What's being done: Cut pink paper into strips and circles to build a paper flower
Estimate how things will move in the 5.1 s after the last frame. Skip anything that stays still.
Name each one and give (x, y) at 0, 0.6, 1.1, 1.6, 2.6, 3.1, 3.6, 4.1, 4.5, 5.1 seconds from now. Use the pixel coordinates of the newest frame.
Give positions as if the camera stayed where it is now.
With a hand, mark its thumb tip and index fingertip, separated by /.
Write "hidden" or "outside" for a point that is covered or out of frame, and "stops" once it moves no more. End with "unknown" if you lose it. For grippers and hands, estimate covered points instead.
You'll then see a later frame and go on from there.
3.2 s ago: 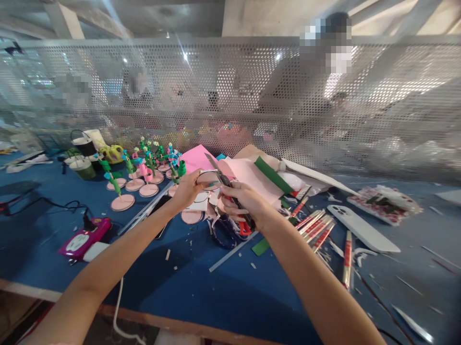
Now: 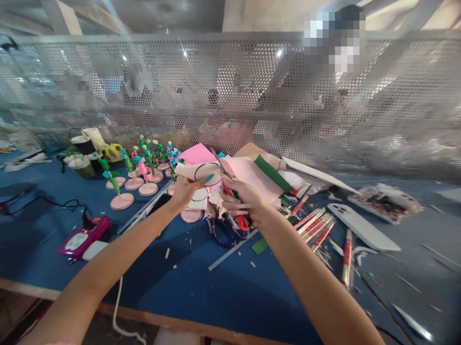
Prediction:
pale paper with a drawn black circle: (205, 173) (202, 172) (207, 180) (202, 170) (203, 171) (206, 172) (208, 174) (198, 167) (203, 170) (205, 173)
left hand: (211, 179)/(207, 171) (206, 176)/(202, 168) (217, 188)/(212, 181) (206, 172)/(191, 158) (207, 177)/(200, 164) unknown
right hand: (222, 177)/(231, 192) (217, 179)/(228, 195) (217, 179)/(225, 192) (217, 177)/(225, 190) (218, 179)/(229, 195) (217, 181)/(228, 196) (219, 175)/(227, 191) (213, 179)/(220, 193) (216, 180)/(226, 198) (216, 175)/(230, 196)

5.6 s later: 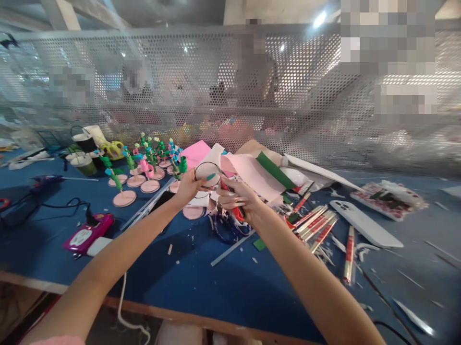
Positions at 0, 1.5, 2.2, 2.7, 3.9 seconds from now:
red-handled scissors: (230, 188) (249, 183) (250, 182) (231, 185) (231, 187)
right hand: (217, 174)/(231, 191) (237, 167)/(251, 175) (241, 166)/(249, 174) (219, 177)/(227, 189) (218, 178)/(225, 188)

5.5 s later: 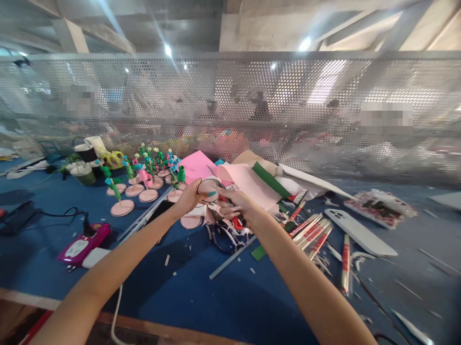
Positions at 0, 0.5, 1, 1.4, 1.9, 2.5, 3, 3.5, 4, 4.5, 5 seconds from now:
red-handled scissors: (227, 196) (225, 195) (225, 197) (226, 198) (224, 198) (224, 194) (228, 197) (225, 197) (229, 195) (226, 195) (240, 178)
pale paper with a drawn black circle: hidden (204, 183) (204, 185) (208, 190) (208, 193) (202, 181) (207, 187) (204, 185) (204, 183) (205, 183) (217, 192)
right hand: (216, 188)/(225, 198) (215, 186)/(221, 196) (215, 189)/(223, 199) (217, 189)/(223, 196) (214, 191)/(219, 198) (215, 188)/(221, 197) (216, 189)/(222, 197) (214, 189)/(221, 199) (221, 187)/(226, 194) (216, 187)/(221, 195) (220, 181)/(233, 183)

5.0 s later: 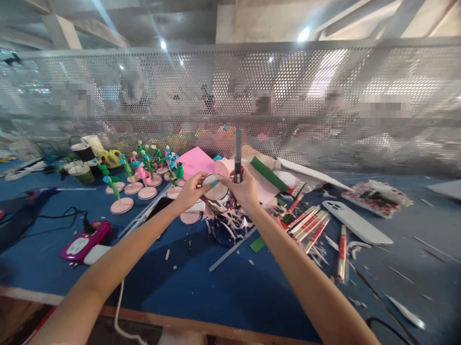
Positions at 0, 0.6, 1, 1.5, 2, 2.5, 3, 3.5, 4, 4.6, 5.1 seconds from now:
red-handled scissors: (238, 172) (243, 172) (238, 172) (233, 172) (228, 179) (216, 187) (217, 191) (227, 202) (226, 178) (244, 171) (234, 181)
pale paper with a drawn black circle: (215, 187) (209, 183) (214, 187) (213, 182) (212, 184) (207, 184) (210, 182) (220, 184) (211, 177) (213, 173) (205, 172)
left hand: (215, 185)/(211, 179) (210, 179)/(204, 174) (214, 183)/(209, 180) (217, 187)/(209, 181) (210, 179)/(204, 188) (205, 175)/(199, 189) (206, 174)/(201, 186) (200, 174)/(201, 177) (220, 187)/(212, 165) (209, 181)/(206, 162) (205, 176)/(197, 169)
right hand: (218, 176)/(231, 178) (227, 169)/(230, 176) (218, 174)/(228, 183) (217, 175)/(228, 184) (214, 176)/(220, 186) (207, 177)/(212, 188) (212, 180)/(209, 198) (231, 170)/(211, 200) (208, 181)/(220, 189) (222, 171)/(228, 177) (220, 174)/(225, 176)

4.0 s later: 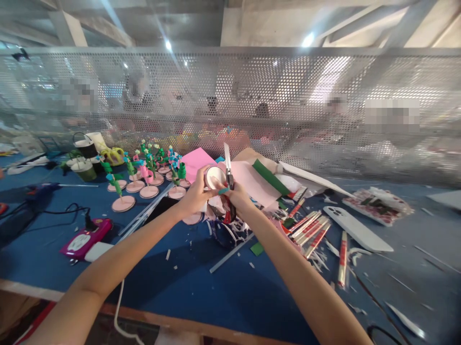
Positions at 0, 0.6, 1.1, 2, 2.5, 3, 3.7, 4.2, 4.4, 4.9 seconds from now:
red-handled scissors: (230, 179) (248, 173) (237, 182) (231, 192) (231, 192) (232, 192) (228, 190) stops
pale paper with a drawn black circle: (215, 178) (216, 174) (208, 173) (203, 173) (207, 178) (207, 176) (206, 179) stops
left hand: (223, 188)/(215, 166) (212, 182)/(210, 162) (208, 176)/(200, 169) (205, 176)/(199, 171) (207, 184)/(207, 177) (204, 182)/(204, 176) (205, 184)/(207, 178) (205, 185)/(209, 181) (204, 185)/(208, 181) (205, 186)/(206, 185)
right hand: (212, 182)/(223, 190) (226, 172)/(232, 179) (223, 175)/(227, 177) (215, 185)/(215, 169) (217, 185)/(214, 170) (218, 186)/(212, 171) (216, 187)/(215, 173) (214, 188)/(212, 175) stops

